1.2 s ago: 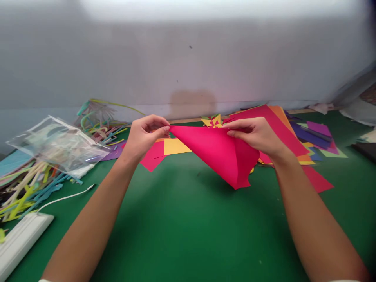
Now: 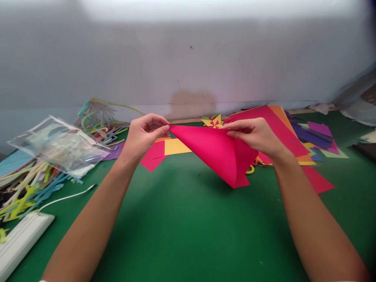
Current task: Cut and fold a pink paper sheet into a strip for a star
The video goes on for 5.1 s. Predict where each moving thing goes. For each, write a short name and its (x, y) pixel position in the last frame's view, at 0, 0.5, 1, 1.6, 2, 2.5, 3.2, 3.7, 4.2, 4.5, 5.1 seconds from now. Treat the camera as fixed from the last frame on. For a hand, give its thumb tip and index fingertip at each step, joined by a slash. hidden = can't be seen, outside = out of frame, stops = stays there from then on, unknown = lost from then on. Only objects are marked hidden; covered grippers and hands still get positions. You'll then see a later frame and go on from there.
left hand: (172, 128)/(168, 125) (172, 128)/(167, 122) (172, 129)/(167, 117) (171, 131)/(171, 122) (177, 135)/(177, 132) (177, 133)/(177, 132) stops
right hand: (228, 132)/(222, 129) (228, 133)/(223, 129) (229, 132)/(224, 129) (226, 133)/(221, 130) (220, 136)/(214, 132) (221, 135)/(216, 131) (222, 133)/(216, 130) stops

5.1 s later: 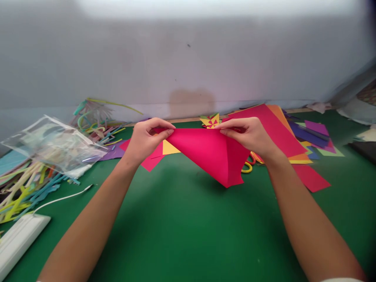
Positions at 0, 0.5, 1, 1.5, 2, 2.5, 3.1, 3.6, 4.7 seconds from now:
large pink paper sheet: (215, 151) (218, 157) (210, 176) (210, 176) (211, 177) (209, 171) (207, 167) stops
left hand: (172, 131)/(174, 129) (173, 134)/(173, 134) (172, 157)/(171, 157) (170, 158)/(170, 158) (171, 158)/(170, 160) (169, 152)/(168, 153) (166, 149)/(166, 149) stops
right hand: (222, 131)/(217, 128) (222, 131)/(215, 131) (205, 152)/(200, 155) (204, 152)/(204, 155) (204, 154)/(204, 156) (205, 147)/(205, 150) (206, 144)/(202, 144) stops

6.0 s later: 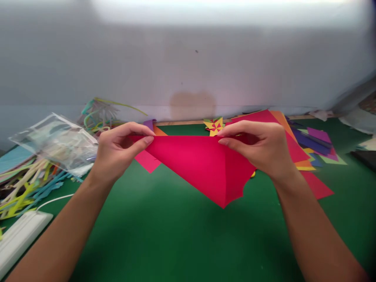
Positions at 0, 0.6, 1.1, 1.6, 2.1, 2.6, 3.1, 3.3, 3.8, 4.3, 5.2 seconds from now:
large pink paper sheet: (207, 162) (208, 162) (209, 160) (210, 161) (207, 160) (206, 159) (208, 162) (208, 161) (212, 183) stops
left hand: (153, 138)/(152, 136) (153, 138)/(151, 136) (157, 139)/(155, 137) (157, 139)/(156, 137) (157, 140)/(158, 138) (159, 139)/(159, 138) (161, 139)/(159, 139) (162, 140)/(160, 140) (170, 157)/(167, 158) (172, 163)/(168, 166) (170, 163)/(168, 165)
right hand: (222, 140)/(220, 136) (224, 137)/(222, 136) (224, 136)/(220, 135) (224, 136)/(221, 135) (220, 137)/(220, 139) (219, 137)/(219, 141) (218, 138)/(218, 141) (217, 139)/(217, 141) (208, 154)/(208, 157) (206, 159)/(205, 163) (205, 159)/(205, 163)

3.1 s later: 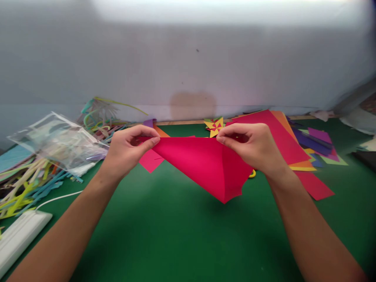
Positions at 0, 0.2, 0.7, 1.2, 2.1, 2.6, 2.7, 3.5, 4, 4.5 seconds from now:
large pink paper sheet: (208, 162) (207, 161) (212, 183) (211, 184) stops
left hand: (160, 139)/(158, 139) (162, 140)/(159, 139) (170, 156)/(167, 158) (171, 163)/(168, 165) (170, 163)/(167, 165) (169, 162)/(167, 165) (169, 162)/(167, 164) (170, 162)/(168, 165) (169, 161)/(168, 161) (198, 188)/(202, 176)
right hand: (218, 138)/(217, 141) (217, 139)/(217, 141) (208, 154)/(208, 157) (206, 159)/(205, 163) (205, 159)/(205, 163) (206, 158)/(203, 160) (205, 158)/(203, 162) (209, 161)/(204, 166) (211, 166)/(201, 167) (214, 166)/(200, 165)

